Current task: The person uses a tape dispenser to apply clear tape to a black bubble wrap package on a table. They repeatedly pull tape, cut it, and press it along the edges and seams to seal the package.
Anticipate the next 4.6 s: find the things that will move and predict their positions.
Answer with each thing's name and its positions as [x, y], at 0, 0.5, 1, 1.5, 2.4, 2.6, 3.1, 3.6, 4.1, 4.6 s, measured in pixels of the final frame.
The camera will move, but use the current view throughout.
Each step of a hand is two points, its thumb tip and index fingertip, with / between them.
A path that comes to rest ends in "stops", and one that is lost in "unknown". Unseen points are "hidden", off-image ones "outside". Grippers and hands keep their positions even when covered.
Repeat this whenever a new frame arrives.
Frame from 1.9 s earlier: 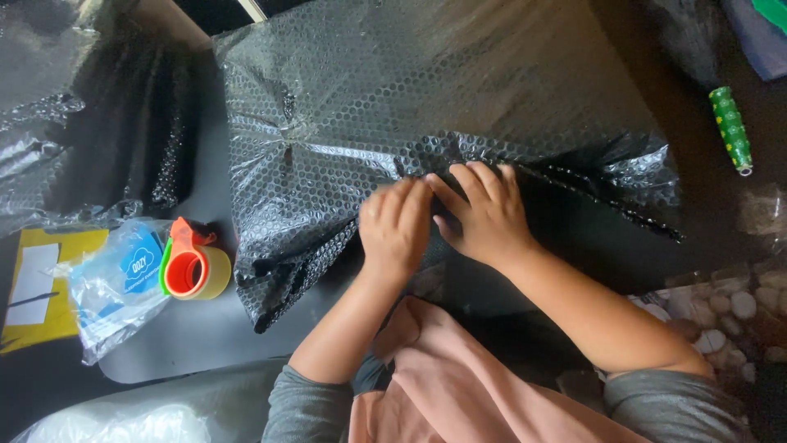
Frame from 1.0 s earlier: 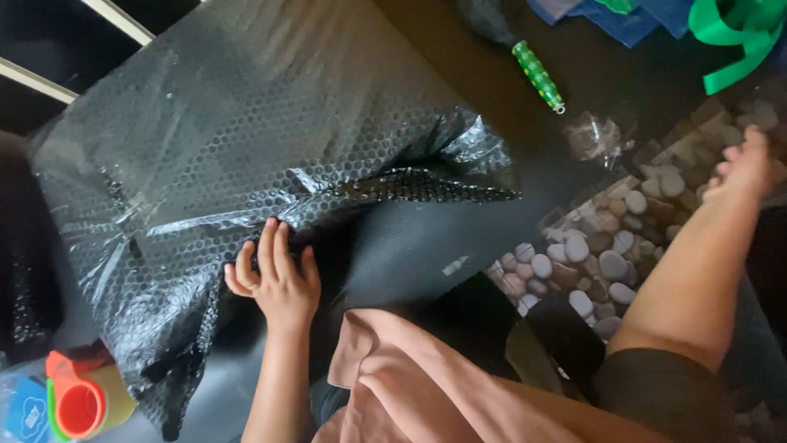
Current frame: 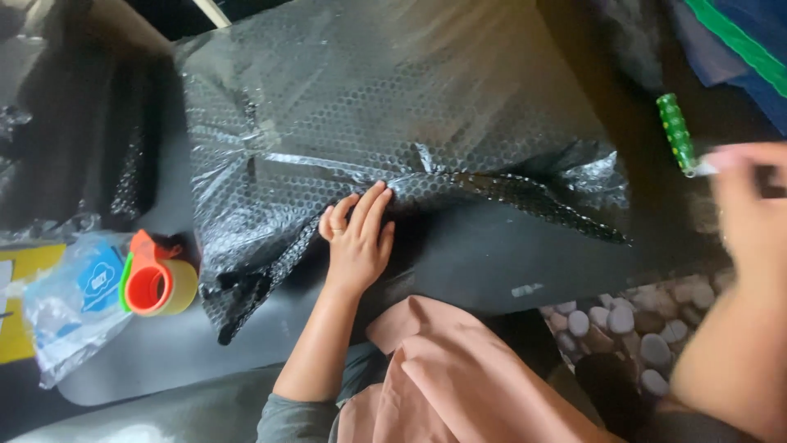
black bubble wrap package: [393, 123] [378, 117] [376, 122] [375, 110] [387, 92] [381, 89] [380, 90] [378, 89] [390, 88] [360, 98]
piece of clear tape: hidden [370, 196] [351, 194] [360, 185] [398, 148] stops
left hand: [393, 223]/[387, 192] [382, 232]/[354, 207] [389, 231]/[365, 209] [247, 260]/[220, 238] [301, 307]/[285, 311] [326, 303]/[298, 293] [328, 273]/[331, 256] [300, 268]/[277, 260] [268, 233]/[262, 232] [220, 230]/[213, 231]

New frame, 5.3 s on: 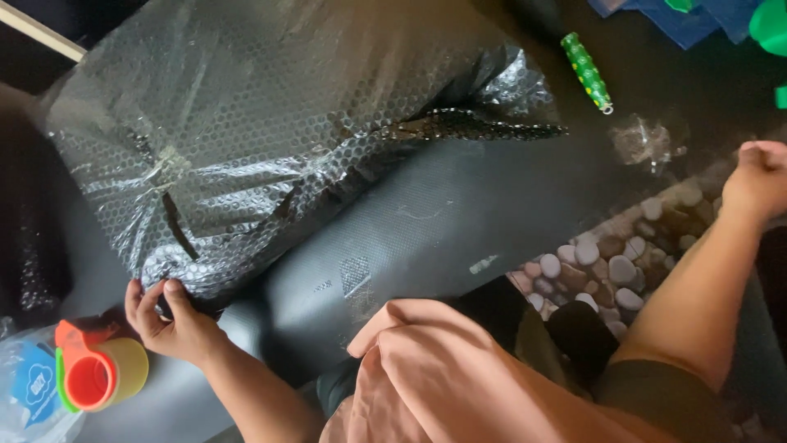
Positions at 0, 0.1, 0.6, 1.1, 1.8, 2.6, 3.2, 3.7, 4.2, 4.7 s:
black bubble wrap package: [283, 111] [286, 116] [298, 107] [257, 118] [255, 121] [263, 115] [243, 149] [250, 147] stops
piece of clear tape: hidden hidden [431, 191] [158, 301] [173, 294] hidden hidden hidden hidden hidden
left hand: [170, 284]/[164, 287] [170, 286]/[164, 288] [175, 289]/[150, 296] [174, 292]/[158, 298] [173, 292]/[161, 296] [255, 284]/[190, 279] [186, 294]/[100, 271] [408, 270]/[426, 244] [407, 306]/[413, 291] [429, 298]/[426, 299]
right hand: [753, 145]/[750, 140] [762, 139]/[754, 136] [432, 189]/[435, 189] [172, 290]/[167, 289] [178, 291]/[181, 284] [310, 193]/[296, 158] [465, 240]/[471, 202] [469, 239]/[475, 235] [463, 261]/[439, 241] [442, 270]/[400, 238]

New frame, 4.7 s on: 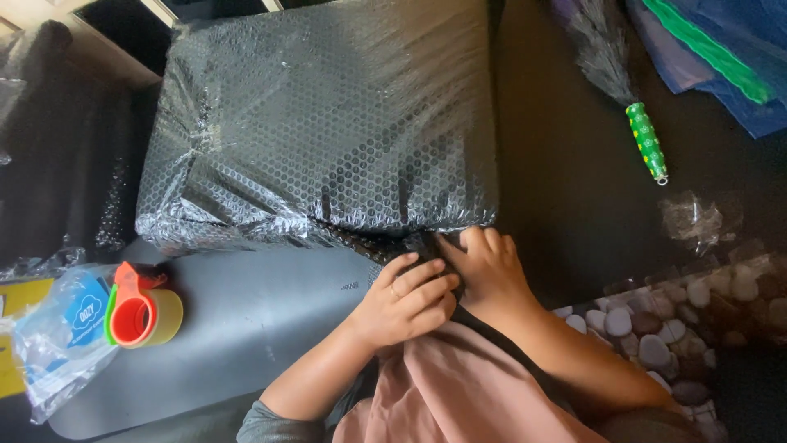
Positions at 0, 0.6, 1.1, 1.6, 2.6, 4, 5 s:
black bubble wrap package: [326, 129] [330, 126] [336, 125] [347, 131] [315, 128] [295, 172] [364, 158]
piece of clear tape: hidden hidden hidden [739, 261] [442, 215] hidden hidden
left hand: [453, 301]/[450, 303] [473, 214]/[471, 214] [489, 245]/[484, 212] [507, 255]/[487, 210] [517, 261]/[509, 222] [256, 326]/[230, 305] [205, 260]/[142, 244]
right hand: [469, 286]/[436, 245] [471, 224]/[487, 224] [528, 203]/[541, 186] [780, 271]/[769, 266] [448, 216]/[452, 208] [438, 375]/[397, 321] [407, 361]/[409, 347]

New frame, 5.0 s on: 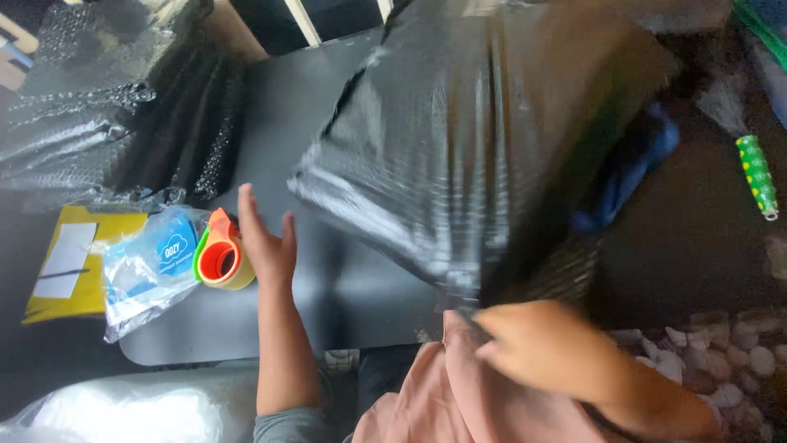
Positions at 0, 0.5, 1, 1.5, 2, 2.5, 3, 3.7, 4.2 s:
black bubble wrap package: [480, 141] [516, 141] [477, 136] [485, 130] [474, 120] [482, 124] [481, 124] stops
left hand: [305, 215]/[257, 188] [364, 237]/[330, 189] [355, 219]/[301, 170] [424, 178]/[432, 173] [398, 141]/[407, 147] [451, 206]/[450, 200] [453, 226]/[450, 223] [454, 213]/[457, 199] [458, 212]/[462, 197]
right hand: [488, 343]/[491, 331] [448, 244]/[439, 216] [596, 219]/[597, 208] [510, 273]/[494, 231] [501, 174]/[513, 151] [511, 75]/[529, 17] [563, 192]/[552, 198] [524, 234]/[519, 186] [507, 277]/[499, 246]

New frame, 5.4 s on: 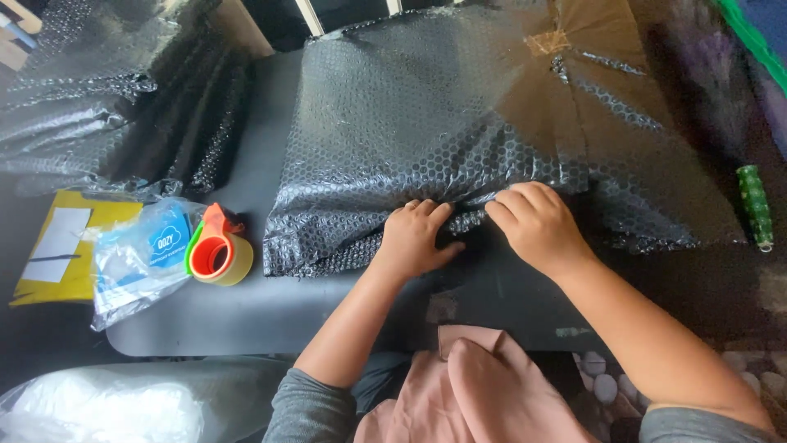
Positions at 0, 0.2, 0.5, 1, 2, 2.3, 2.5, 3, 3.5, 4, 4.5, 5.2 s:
black bubble wrap package: [480, 135] [478, 135] [481, 132] [481, 132] [480, 129] [477, 126] [478, 124] [469, 119] [469, 121] [467, 122] stops
left hand: [458, 248]/[447, 212] [439, 226]/[439, 214] [440, 218]/[438, 216] [441, 218]/[440, 214] [460, 230]/[472, 205] stops
right hand: [493, 207]/[492, 208] [495, 197]/[492, 196] [465, 254]/[459, 249] [492, 211]/[479, 202] [482, 207]/[470, 194] [479, 214]/[472, 194] [488, 209]/[489, 188] [513, 201]/[521, 182] [524, 193]/[524, 186] [525, 186]/[523, 183] [479, 223]/[477, 219] [475, 215]/[470, 194]

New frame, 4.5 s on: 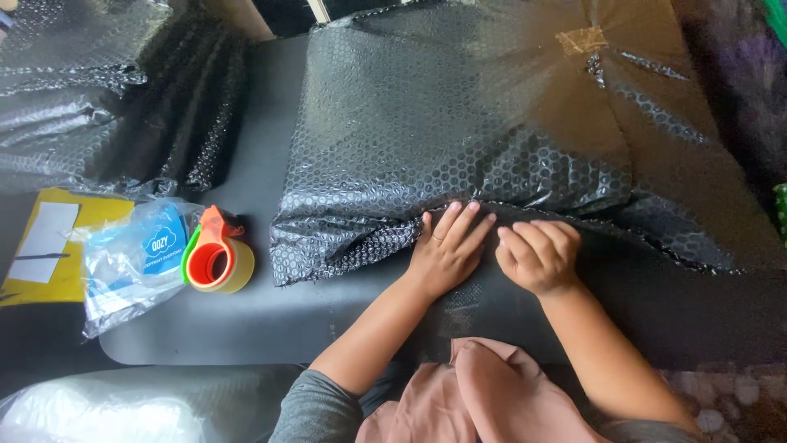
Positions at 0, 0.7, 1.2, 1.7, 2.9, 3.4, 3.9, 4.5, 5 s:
black bubble wrap package: [492, 129] [488, 125] [494, 137] [499, 138] [471, 145] [490, 143] [499, 137] stops
piece of clear tape: hidden hidden hidden hidden outside [611, 318] [484, 216] [484, 202] [496, 199]
left hand: [481, 243]/[497, 218] [480, 247]/[494, 218] [482, 249]/[498, 221] [479, 250]/[497, 222] [481, 245]/[491, 216] [479, 244]/[496, 218] [472, 245]/[489, 219] [473, 249]/[485, 223] [471, 250]/[484, 229]
right hand: [506, 237]/[504, 233] [501, 227]/[496, 205] unknown

